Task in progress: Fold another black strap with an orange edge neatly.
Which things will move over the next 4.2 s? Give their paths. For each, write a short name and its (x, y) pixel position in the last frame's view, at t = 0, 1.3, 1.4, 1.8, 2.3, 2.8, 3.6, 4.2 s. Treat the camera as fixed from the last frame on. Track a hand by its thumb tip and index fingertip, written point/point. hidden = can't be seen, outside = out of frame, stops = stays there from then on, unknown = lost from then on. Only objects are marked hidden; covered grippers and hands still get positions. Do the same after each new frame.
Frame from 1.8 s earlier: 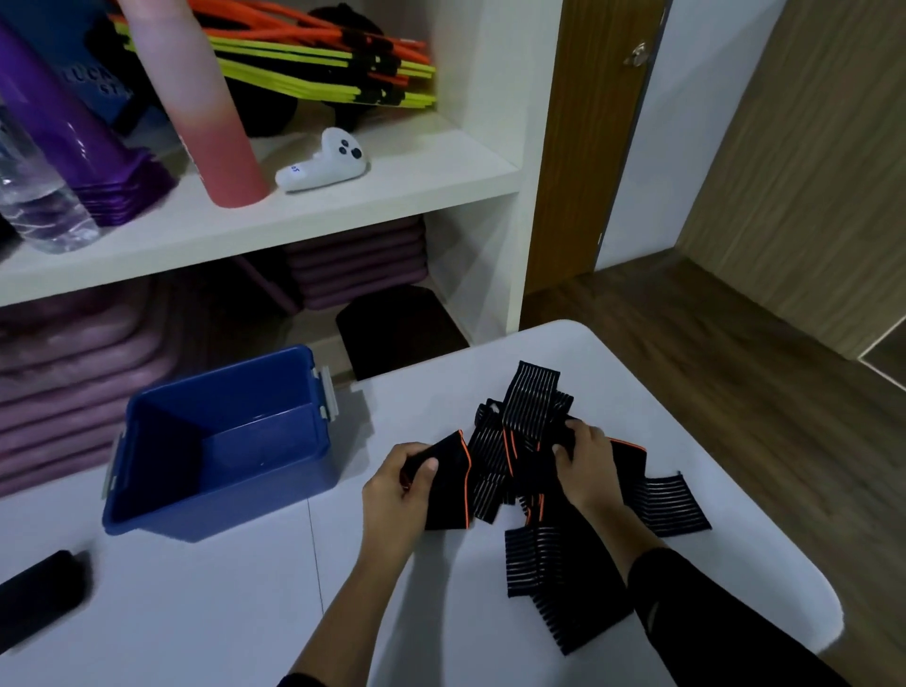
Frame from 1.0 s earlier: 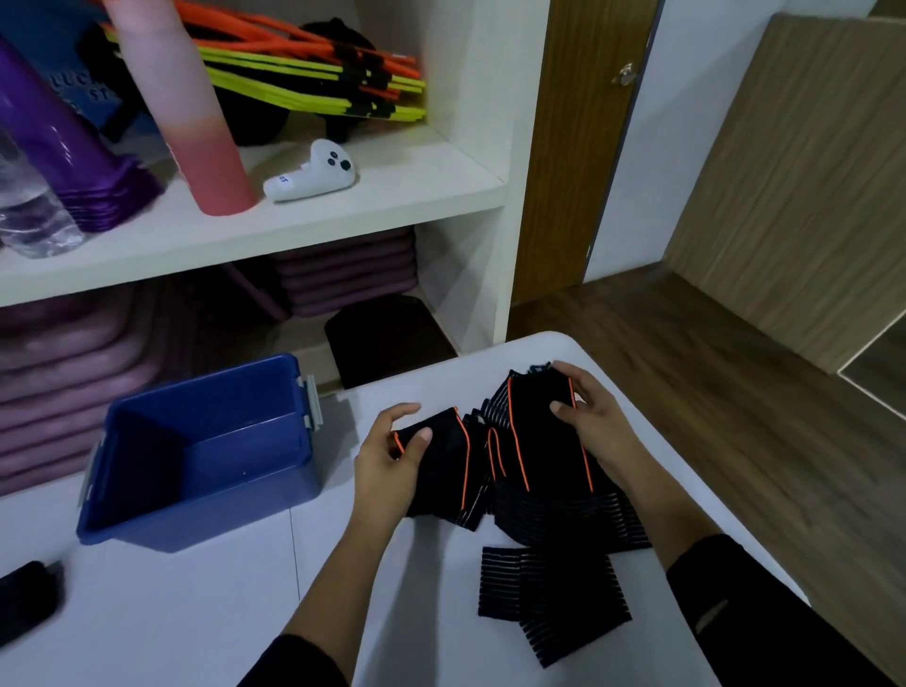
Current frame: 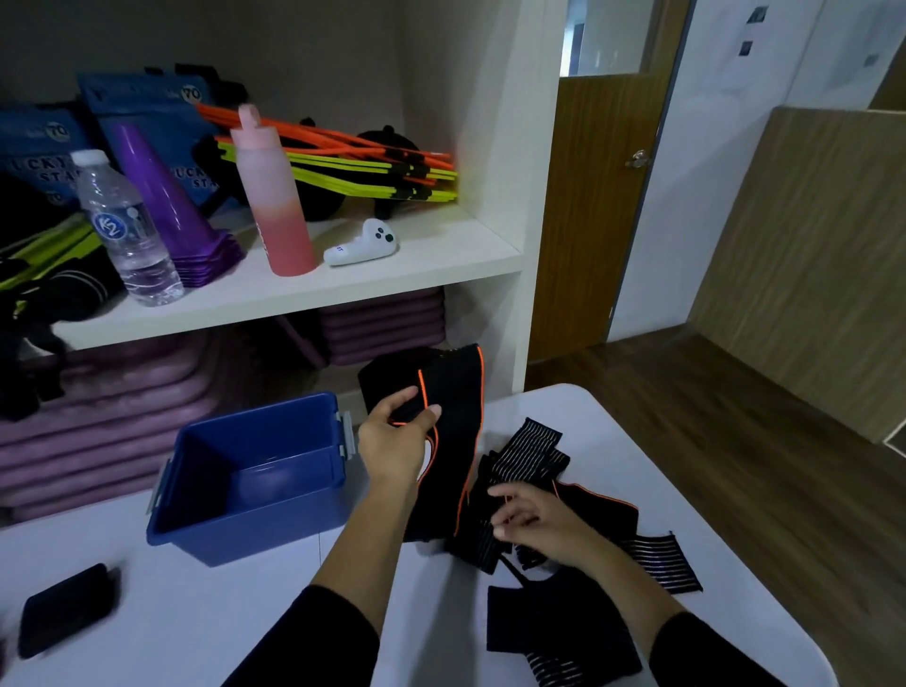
black strap with orange edge: (446, 439) (492, 441) (475, 439) (447, 448) (470, 399) (483, 355) (435, 383) (401, 378)
left hand: (439, 408)/(421, 389) (483, 421)/(470, 372) (473, 413)/(461, 382) (438, 377)/(435, 379) (425, 333)/(428, 325) (457, 330)/(445, 311) (438, 339)/(414, 295) (383, 305)/(374, 284)
right hand: (494, 534)/(487, 493) (487, 385)/(473, 373) (483, 378)/(462, 381) (468, 427)/(453, 360) (521, 311)/(499, 294) (524, 307)/(507, 301) (461, 327)/(461, 292) (408, 307)/(413, 291)

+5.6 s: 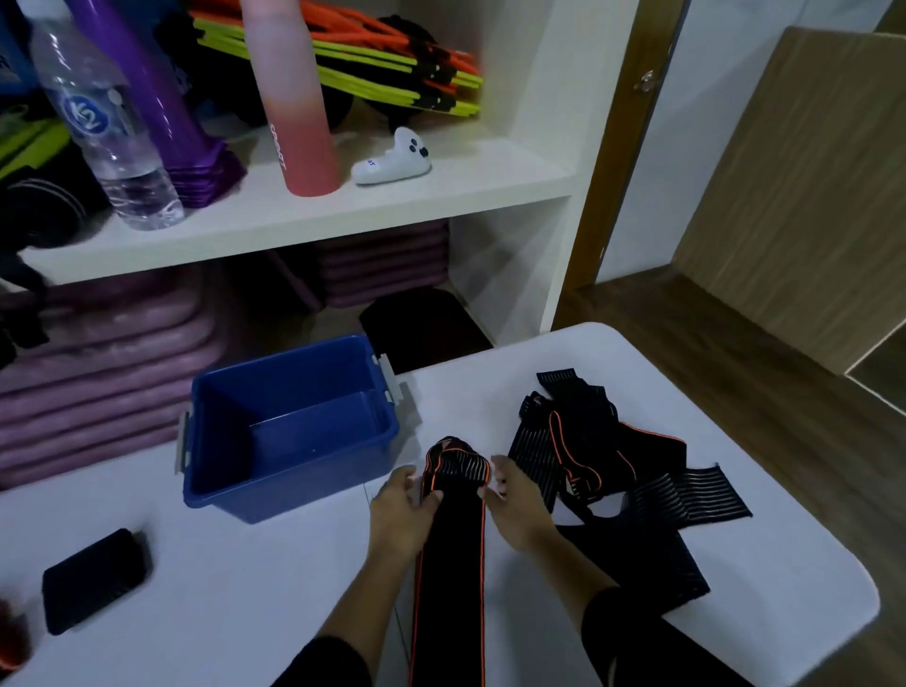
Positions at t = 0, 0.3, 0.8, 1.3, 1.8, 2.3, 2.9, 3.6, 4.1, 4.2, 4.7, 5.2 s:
black strap with orange edge: (452, 567) (451, 551) (448, 544) (449, 543) (452, 551) (457, 557) (457, 561) (453, 574) (456, 593) stops
left hand: (439, 493)/(418, 469) (444, 462)/(428, 438) (425, 456)/(437, 445) (431, 431)/(425, 444) (423, 469)/(430, 454) (434, 457)/(429, 448) (433, 555)/(424, 521) (435, 678)/(454, 666) outside/(454, 676) outside/(443, 675) outside/(450, 669) (431, 667)/(428, 656)
right hand: (480, 488)/(490, 459) (472, 461)/(478, 436) (453, 457)/(462, 442) (456, 439)/(455, 435) (470, 470)/(469, 444) (470, 448)/(468, 441) (481, 550)/(478, 520) (490, 672)/(468, 658) outside/(474, 664) outside/(476, 664) outside/(472, 675) (478, 674)/(469, 637)

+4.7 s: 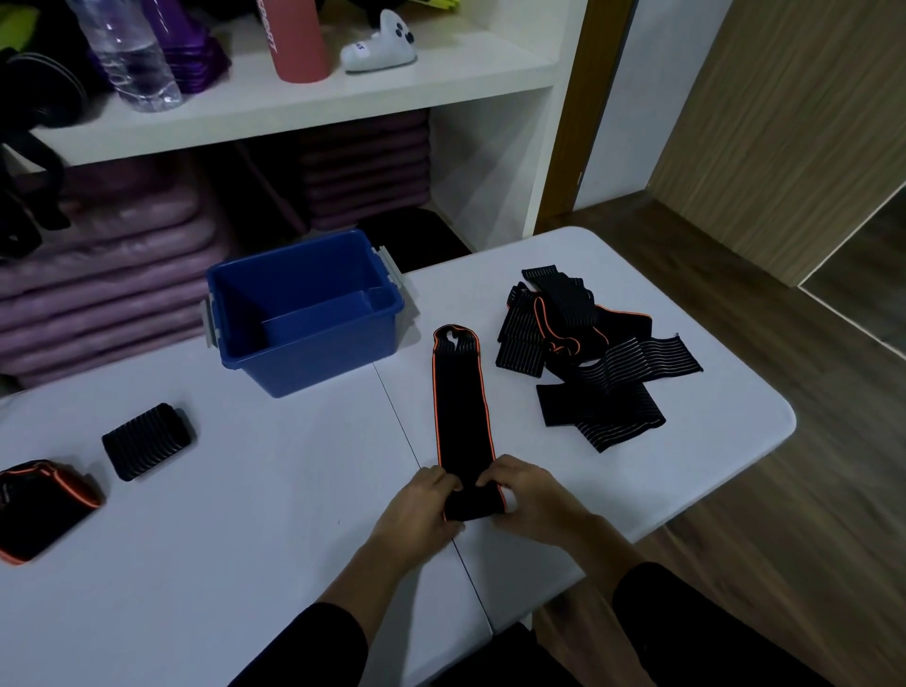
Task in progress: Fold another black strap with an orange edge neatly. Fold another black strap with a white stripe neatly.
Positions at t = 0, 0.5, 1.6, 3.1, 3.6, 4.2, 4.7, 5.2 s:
black strap with orange edge: (463, 425) (462, 426) (474, 423) (426, 409) (144, 504) (22, 573) outside (55, 571)
left hand: (463, 518)/(461, 482) (447, 478)/(444, 471) (451, 450)/(455, 435) (416, 436)/(400, 403) (147, 531)/(120, 504) (24, 597)/outside (85, 581)/(71, 559) (411, 457)/(425, 445)
right hand: (495, 515)/(479, 484) (484, 482)/(475, 459) (494, 447)/(491, 441) (433, 423)/(432, 393) (183, 514)/(178, 471) (91, 570)/(58, 543) (175, 533)/(165, 513) (500, 428)/(497, 414)

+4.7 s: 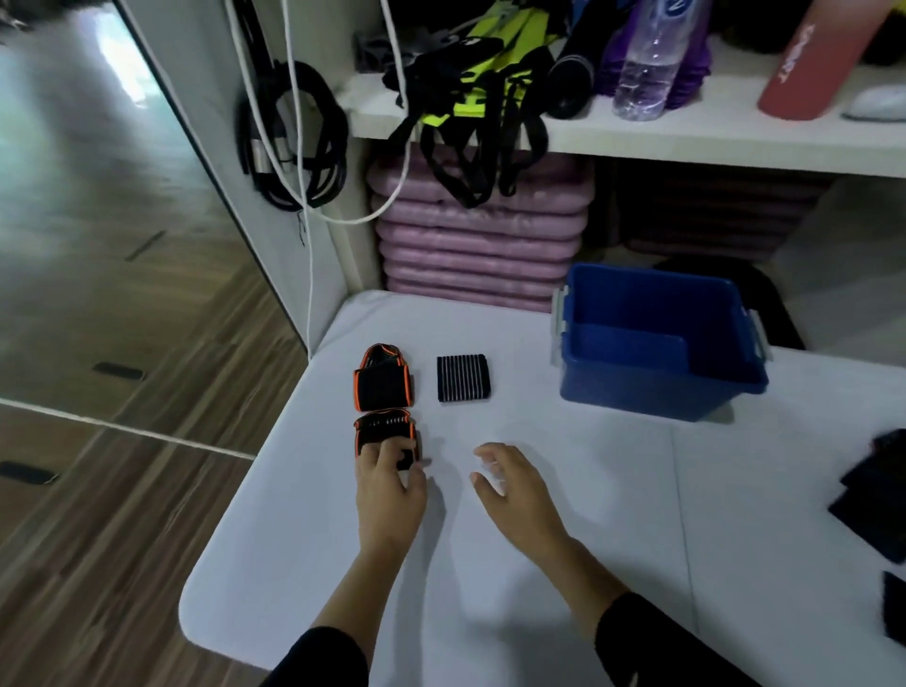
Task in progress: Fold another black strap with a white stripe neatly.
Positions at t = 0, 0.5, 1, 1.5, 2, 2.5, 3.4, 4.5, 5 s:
black strap with orange edge: (878, 496) (878, 496) (878, 496) (878, 496) outside outside outside stops
left hand: (414, 468)/(412, 445) (703, 555)/(727, 555) outside outside (817, 514)/(823, 514) (868, 488)/(883, 480) outside outside outside
right hand: (475, 474)/(473, 452) (851, 609)/(846, 587) outside outside (872, 539)/(866, 490) outside outside outside outside

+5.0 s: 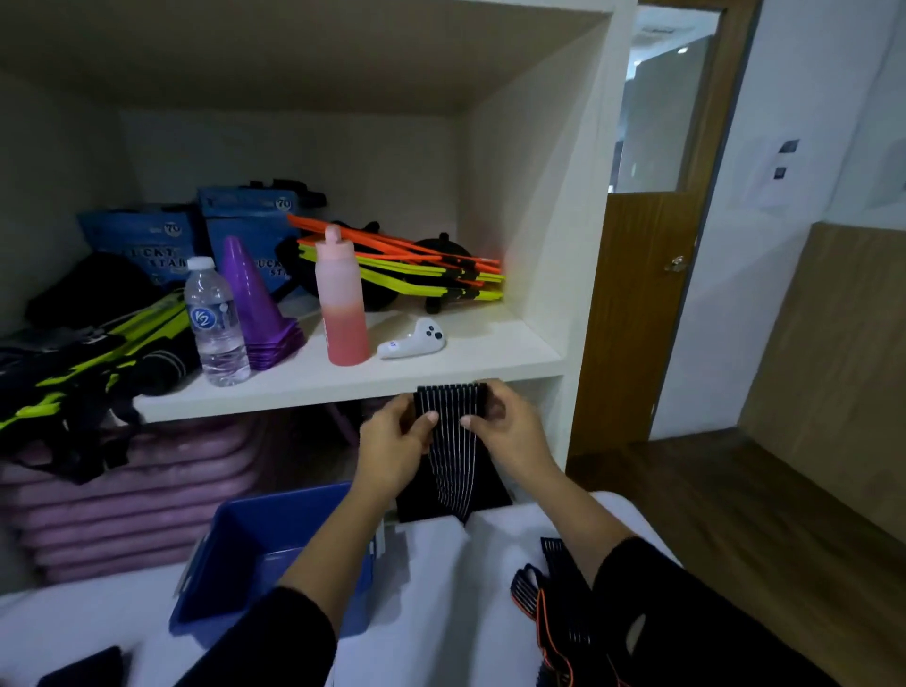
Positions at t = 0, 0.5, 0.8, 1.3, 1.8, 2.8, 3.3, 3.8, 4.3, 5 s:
black strap with white stripes: (452, 446) (433, 659) outside outside outside outside outside outside outside outside
left hand: (431, 414)/(429, 416) outside outside outside outside/(407, 659) outside outside outside outside outside
right hand: (462, 423)/(463, 392) outside outside outside outside/(463, 672) outside outside outside outside outside

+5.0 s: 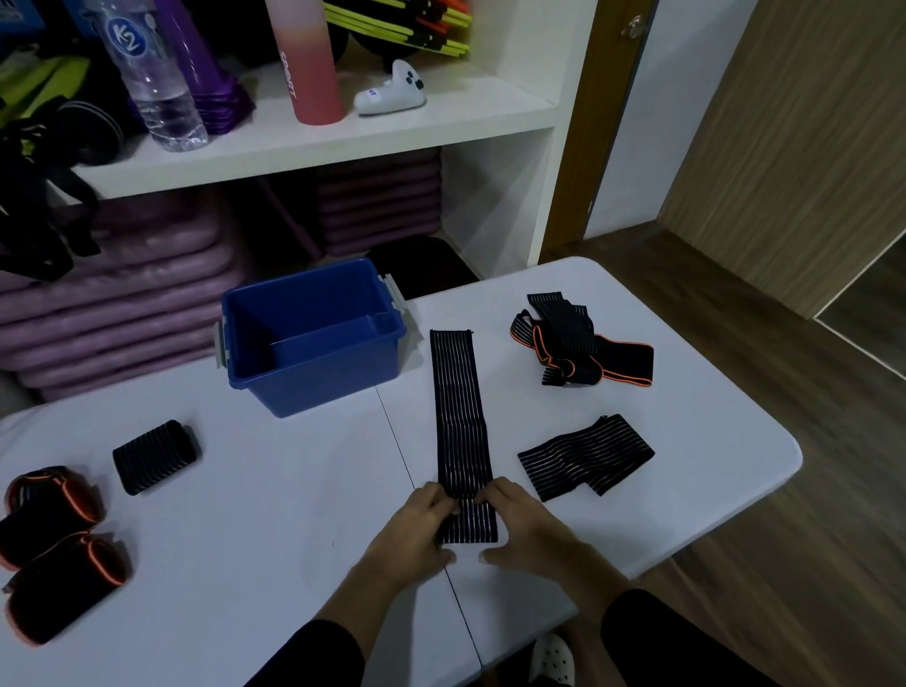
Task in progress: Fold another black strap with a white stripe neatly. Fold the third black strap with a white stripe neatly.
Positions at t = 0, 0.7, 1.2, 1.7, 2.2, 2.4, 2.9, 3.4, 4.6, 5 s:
black strap with white stripes: (462, 439) (463, 450) (459, 449) (455, 450) (448, 456) (448, 454) (448, 456) (442, 459) (162, 493) (160, 500)
left hand: (458, 555)/(458, 504) (450, 506)/(455, 480) (457, 502)/(445, 515) (456, 511)/(451, 472) (442, 479)/(430, 467) (443, 480)/(439, 443) (444, 471)/(438, 473) (433, 468)/(411, 439) (153, 508)/(134, 495) (166, 511)/(147, 495)
right hand: (479, 552)/(474, 500) (485, 511)/(478, 485) (483, 499)/(483, 490) (469, 518)/(470, 474) (472, 473)/(484, 466) (473, 485)/(462, 442) (468, 461)/(475, 462) (452, 463)/(468, 429) (205, 494)/(192, 458) (196, 498)/(189, 466)

